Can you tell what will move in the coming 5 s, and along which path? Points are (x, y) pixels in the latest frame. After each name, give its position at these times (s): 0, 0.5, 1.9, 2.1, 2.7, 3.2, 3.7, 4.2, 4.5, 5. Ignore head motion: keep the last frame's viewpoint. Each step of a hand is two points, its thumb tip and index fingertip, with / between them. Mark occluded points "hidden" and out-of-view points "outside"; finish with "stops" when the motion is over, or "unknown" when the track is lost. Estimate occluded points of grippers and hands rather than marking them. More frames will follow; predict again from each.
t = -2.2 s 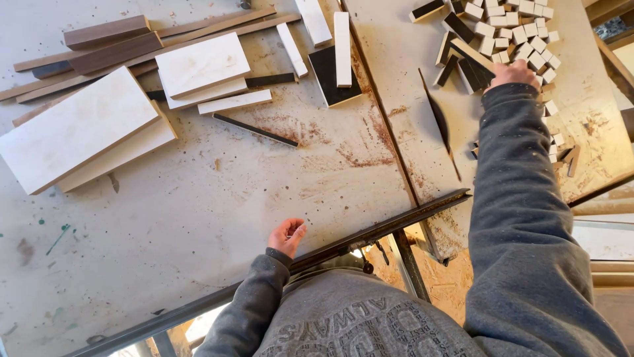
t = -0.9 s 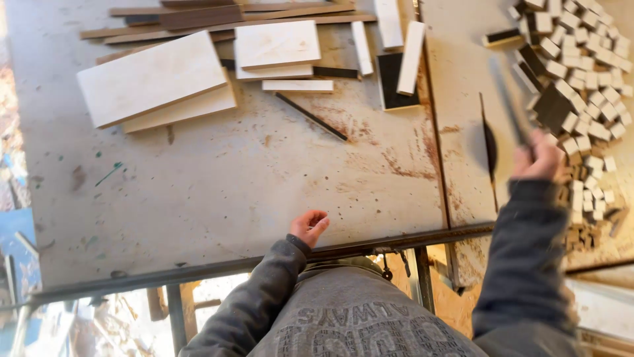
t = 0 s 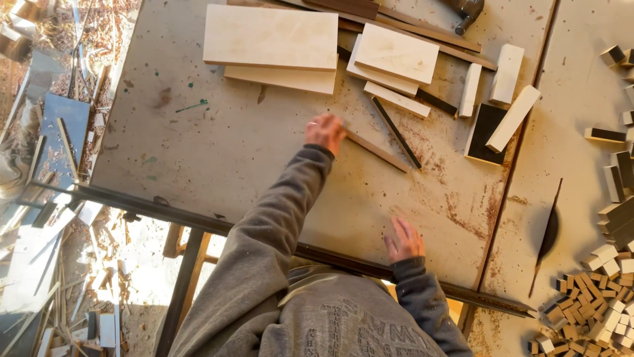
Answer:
short wooden strip with black face: (369, 147) (364, 132) stops
long black-faced strip: (428, 98) (428, 98) (428, 98) (428, 98) (347, 37) (351, 42) (362, 22) outside (407, 95) (419, 244)
large white board: (270, 38) (273, 40) (282, 56) stops
small white board: (397, 54) (397, 54) (397, 54) (393, 45) (412, 50) stops
small cream-white board: (381, 78) (381, 78) (381, 78) (381, 78) (392, 80) (397, 72) stops
left hand: (343, 131)/(341, 121) (286, 60)/(290, 74) (340, 60)/(320, 44) (353, 63)/(340, 51) (338, 63)/(344, 56) (327, 72)/(336, 58) (330, 58)/(335, 49) (347, 3)/outside (358, 122)/(371, 110) (375, 243)/(383, 233)
right hand: (388, 236)/(395, 217) (393, 260)/(397, 250) (401, 260)/(403, 256) (398, 256)/(399, 251) (397, 250)/(398, 246) (394, 248)/(396, 244) (393, 247)/(395, 243) (392, 246)/(393, 243) (392, 241)/(392, 237) (411, 249)/(413, 243)

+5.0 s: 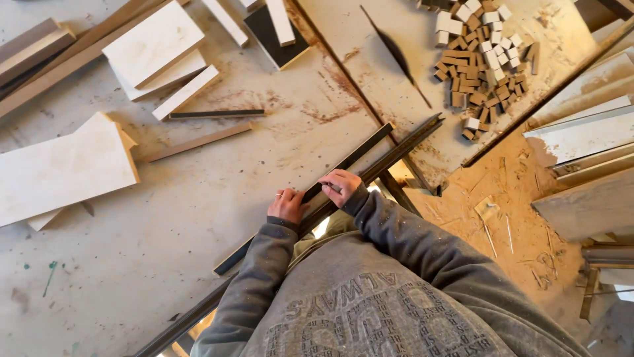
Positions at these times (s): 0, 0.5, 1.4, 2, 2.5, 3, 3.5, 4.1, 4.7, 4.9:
long black-faced strip: (307, 196) (387, 194) (414, 190) (408, 188) (406, 177) (414, 165) (433, 170) (436, 177) (432, 204) (432, 202)
sliding saw table with metal fence: (158, 174) (158, 174) (158, 174) (165, 201) (160, 197) (154, 187) (150, 181) (147, 180) (172, 204) (171, 206)
left hand: (307, 207)/(303, 194) (324, 195)/(321, 194) (328, 219)/(322, 217) (327, 236)/(316, 222) (324, 229)/(317, 212) (316, 216)/(311, 202) (317, 208)/(309, 195) (315, 207)/(307, 194) (337, 238)/(324, 227) (336, 241)/(326, 225)
right hand: (325, 188)/(321, 183) (369, 170)/(367, 162) (378, 171)/(388, 169) (387, 169)/(394, 173) (380, 160)/(386, 163) (376, 144)/(382, 148) (374, 137)/(381, 141) (372, 135)/(378, 139) (394, 171)/(399, 174) (396, 175)/(400, 177)

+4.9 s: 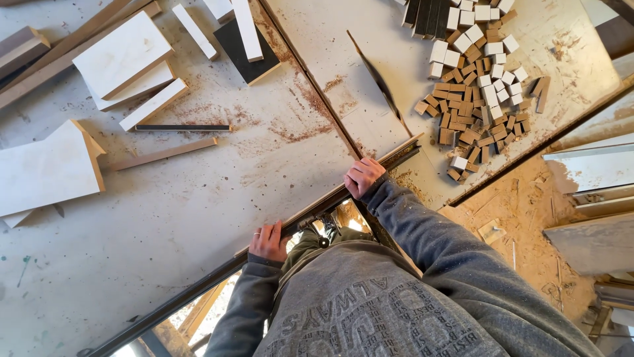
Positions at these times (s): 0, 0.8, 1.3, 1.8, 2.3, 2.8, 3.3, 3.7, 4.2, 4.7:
long black-faced strip: (327, 194) (324, 187) (317, 178) (303, 166) (305, 165) (324, 196) (335, 198) (329, 191) (310, 169) (300, 158)
sliding saw table with metal fence: (133, 188) (129, 183) (120, 179) (105, 168) (108, 170) (127, 193) (131, 199) (123, 195) (102, 179) (92, 165)
left hand: (289, 238)/(279, 220) (282, 230)/(279, 214) (277, 222)/(272, 206) (263, 208)/(259, 193) (264, 212)/(257, 198) (281, 240)/(275, 231) (284, 244)/(286, 231) (278, 239)/(280, 225) (260, 218)/(261, 204) (253, 203)/(252, 190)
right hand: (347, 175)/(353, 178) (340, 168)/(351, 172) (332, 156)/(341, 161) (317, 141)/(326, 145) (319, 142)/(328, 146) (341, 176)/(350, 180) (346, 183)/(353, 187) (339, 173)/(347, 178) (317, 149)/(326, 155) (307, 136)/(314, 140)

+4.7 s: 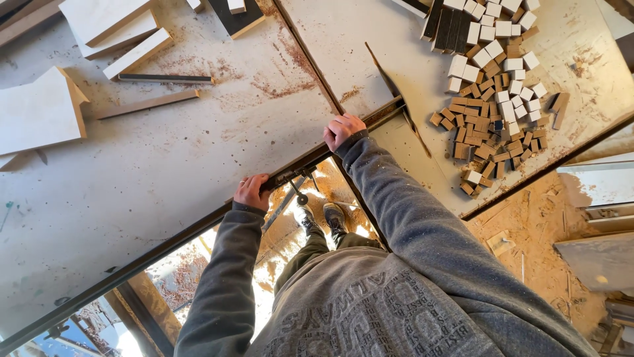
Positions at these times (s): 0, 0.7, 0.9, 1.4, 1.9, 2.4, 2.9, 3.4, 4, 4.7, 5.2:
long black-faced strip: (317, 150) (342, 190) (351, 189) (349, 182) (334, 158) (323, 138) (338, 166) (352, 189) (354, 184) (335, 158) (329, 140)
sliding saw table with metal fence: (113, 137) (146, 168) (147, 172) (144, 168) (128, 150) (112, 133) (132, 152) (145, 171) (141, 169) (122, 156) (112, 139)
left hand: (266, 190)/(266, 177) (292, 228)/(290, 219) (290, 231)/(299, 217) (288, 225)/(295, 211) (276, 202)/(281, 189) (273, 180)/(270, 167) (280, 206)/(282, 196) (292, 229)/(299, 217) (288, 229)/(302, 210) (281, 203)/(283, 187) (279, 187)/(278, 169)
right hand: (327, 128)/(334, 133) (358, 172)/(365, 177) (361, 177)/(367, 182) (357, 168)/(363, 174) (340, 142)/(347, 148) (328, 121)/(335, 126) (347, 148)/(354, 154) (361, 177)/(367, 182) (359, 172)/(364, 178) (338, 145)/(343, 151) (331, 126)/(336, 131)

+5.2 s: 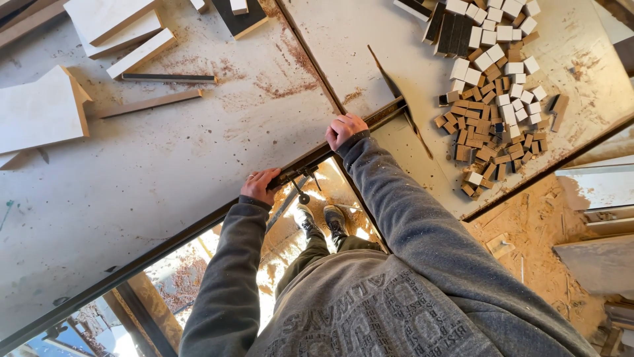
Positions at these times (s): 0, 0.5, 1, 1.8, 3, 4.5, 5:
long black-faced strip: (329, 142) (343, 167) (357, 186) (350, 175) (336, 151) (357, 177) (351, 154)
sliding saw table with metal fence: (117, 137) (132, 155) (146, 172) (136, 166) (116, 144) (134, 169) (121, 157)
left hand: (279, 187)/(279, 169) (290, 209)/(291, 194) (287, 230)/(295, 218) (281, 222)/(294, 204) (275, 198)/(280, 180) (286, 226)/(299, 207) (275, 207)/(288, 187)
right hand: (331, 128)/(336, 132) (346, 155)/(351, 161) (358, 177)/(363, 182) (348, 166)/(354, 173) (334, 142)/(337, 147) (350, 173)/(355, 178) (339, 151)/(343, 157)

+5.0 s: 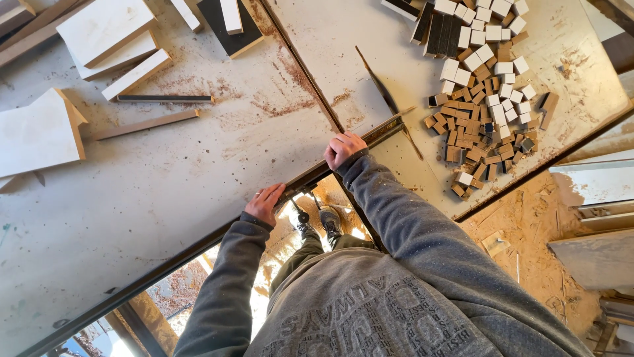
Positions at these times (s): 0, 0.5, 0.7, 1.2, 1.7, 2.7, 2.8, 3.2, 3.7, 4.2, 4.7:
long black-faced strip: (345, 150) (330, 147) (332, 148) (338, 175) (350, 187) (334, 160) (329, 158) (324, 144) (339, 170) (358, 188) (362, 184)
sliding saw table with metal fence: (114, 159) (95, 158) (93, 160) (110, 176) (118, 184) (98, 171) (95, 168) (88, 152) (106, 175) (121, 191) (120, 189)
left hand: (271, 205)/(283, 184) (270, 195)/(279, 176) (282, 196)/(280, 178) (286, 224)/(282, 208) (286, 231)/(295, 215) (269, 210)/(277, 193) (267, 206)/(273, 188) (265, 192)/(269, 174) (281, 218)/(286, 199) (288, 237)/(304, 217) (293, 233)/(307, 213)
right hand: (333, 147)/(337, 153) (323, 136)/(329, 141) (327, 138)/(332, 143) (333, 169)/(339, 174) (336, 184)/(342, 189) (320, 159)/(323, 165) (316, 156)/(319, 161) (311, 139)/(314, 145) (328, 168)/(332, 172) (342, 189)/(347, 195) (340, 187)/(345, 193)

